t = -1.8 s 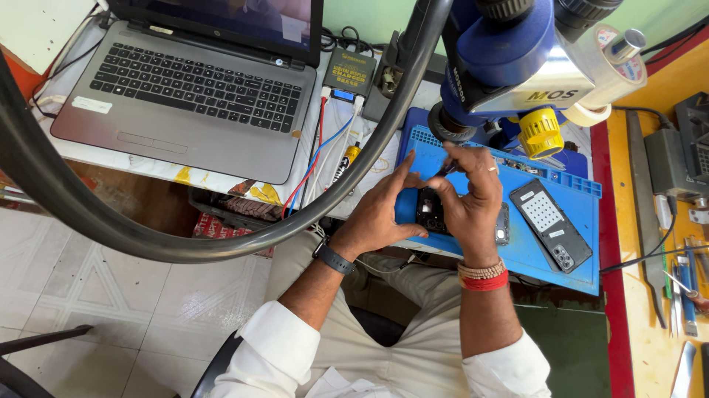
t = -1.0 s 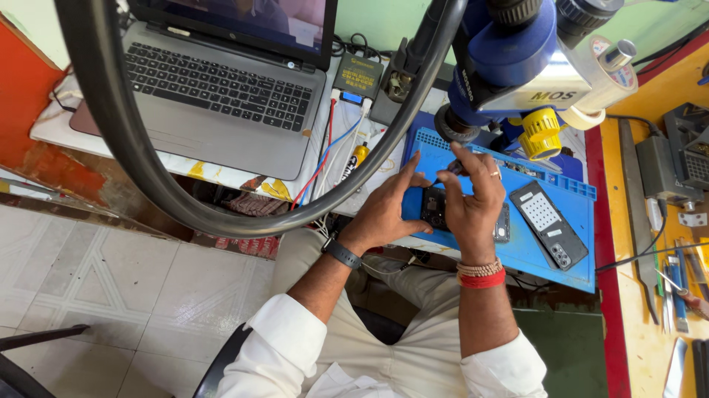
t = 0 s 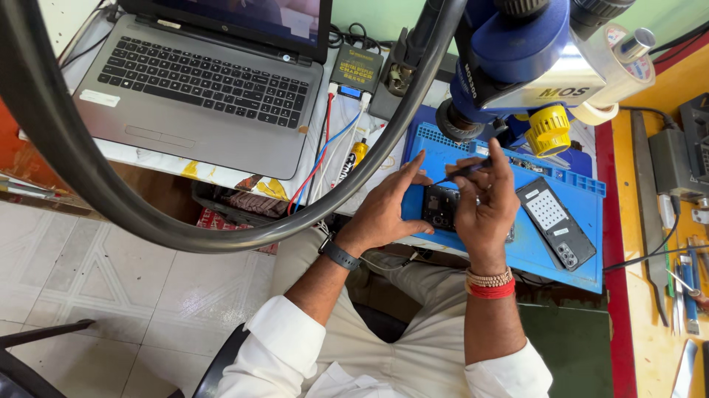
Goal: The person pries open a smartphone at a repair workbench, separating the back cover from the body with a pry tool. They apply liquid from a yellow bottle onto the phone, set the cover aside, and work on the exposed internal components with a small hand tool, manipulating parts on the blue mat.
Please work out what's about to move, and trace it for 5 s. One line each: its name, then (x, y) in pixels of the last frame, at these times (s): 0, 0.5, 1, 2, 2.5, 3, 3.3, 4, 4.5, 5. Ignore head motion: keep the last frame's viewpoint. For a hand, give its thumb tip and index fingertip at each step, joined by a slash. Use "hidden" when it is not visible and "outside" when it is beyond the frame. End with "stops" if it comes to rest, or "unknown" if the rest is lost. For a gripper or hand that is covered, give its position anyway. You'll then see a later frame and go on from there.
small dark blue precision screwdriver: (463, 172) (513, 193) (461, 318) (498, 293) (484, 290) (474, 290) (473, 288) (470, 288) (472, 289) (477, 291)
left hand: (432, 236)/(420, 150) (426, 192)/(427, 182) (431, 179)/(423, 185) (438, 189)/(438, 186) (506, 193)/(515, 189) (531, 197)/(536, 193) (451, 187)/(448, 186) (441, 186)/(437, 186) (444, 182)/(436, 185) (443, 180)/(441, 185)
right hand: (462, 176)/(494, 142) (518, 204)/(531, 175) (469, 322)/(466, 296) (485, 274)/(508, 250) (477, 264)/(501, 242) (470, 266)/(498, 242) (466, 263)/(495, 239) (464, 264)/(491, 238) (465, 264)/(493, 239) (472, 265)/(498, 239)

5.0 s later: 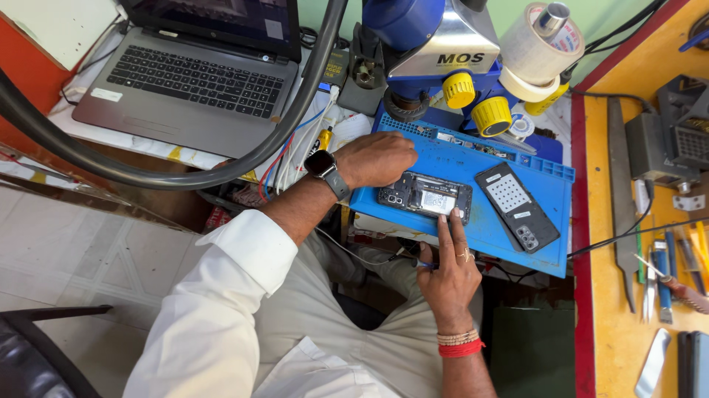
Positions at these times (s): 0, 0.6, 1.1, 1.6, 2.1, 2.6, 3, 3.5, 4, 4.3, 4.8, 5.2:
small dark blue precision screwdriver: (425, 265) (400, 256) (401, 257) (403, 255) (403, 255) (444, 254) (470, 186) (432, 157) (431, 158) (433, 155) stops
left hand: (399, 163)/(397, 167) (426, 168)/(422, 163) (502, 183)/(519, 177) (412, 163)/(410, 162) (403, 170)/(401, 168) (406, 170)/(407, 162) (405, 161)/(402, 166) (406, 168)/(403, 160) stops
right hand: (424, 243)/(443, 214) (397, 234)/(413, 205) (403, 237)/(417, 210) (398, 235)/(413, 204) (399, 234)/(412, 204) (427, 233)/(443, 213) (447, 174)/(455, 163) (432, 160)/(446, 132) (432, 159)/(447, 132) (432, 157)/(447, 130) (421, 157)/(437, 129) (421, 152)/(433, 121)

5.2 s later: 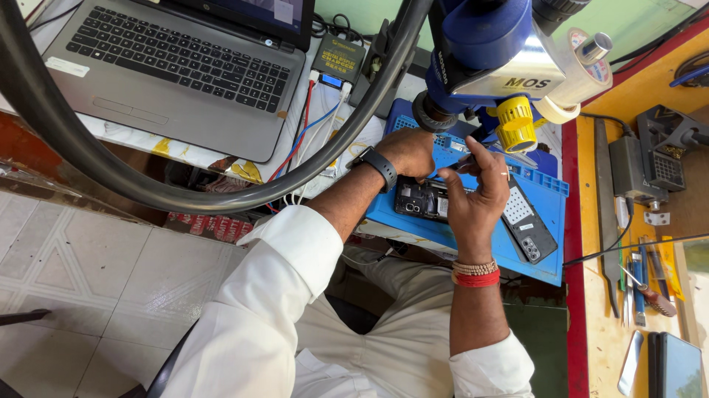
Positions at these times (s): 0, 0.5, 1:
small dark blue precision screwdriver: (459, 167) (458, 166) (442, 184)
right hand: (449, 165)/(468, 137) (458, 171)/(485, 140) (439, 192)/(436, 151)

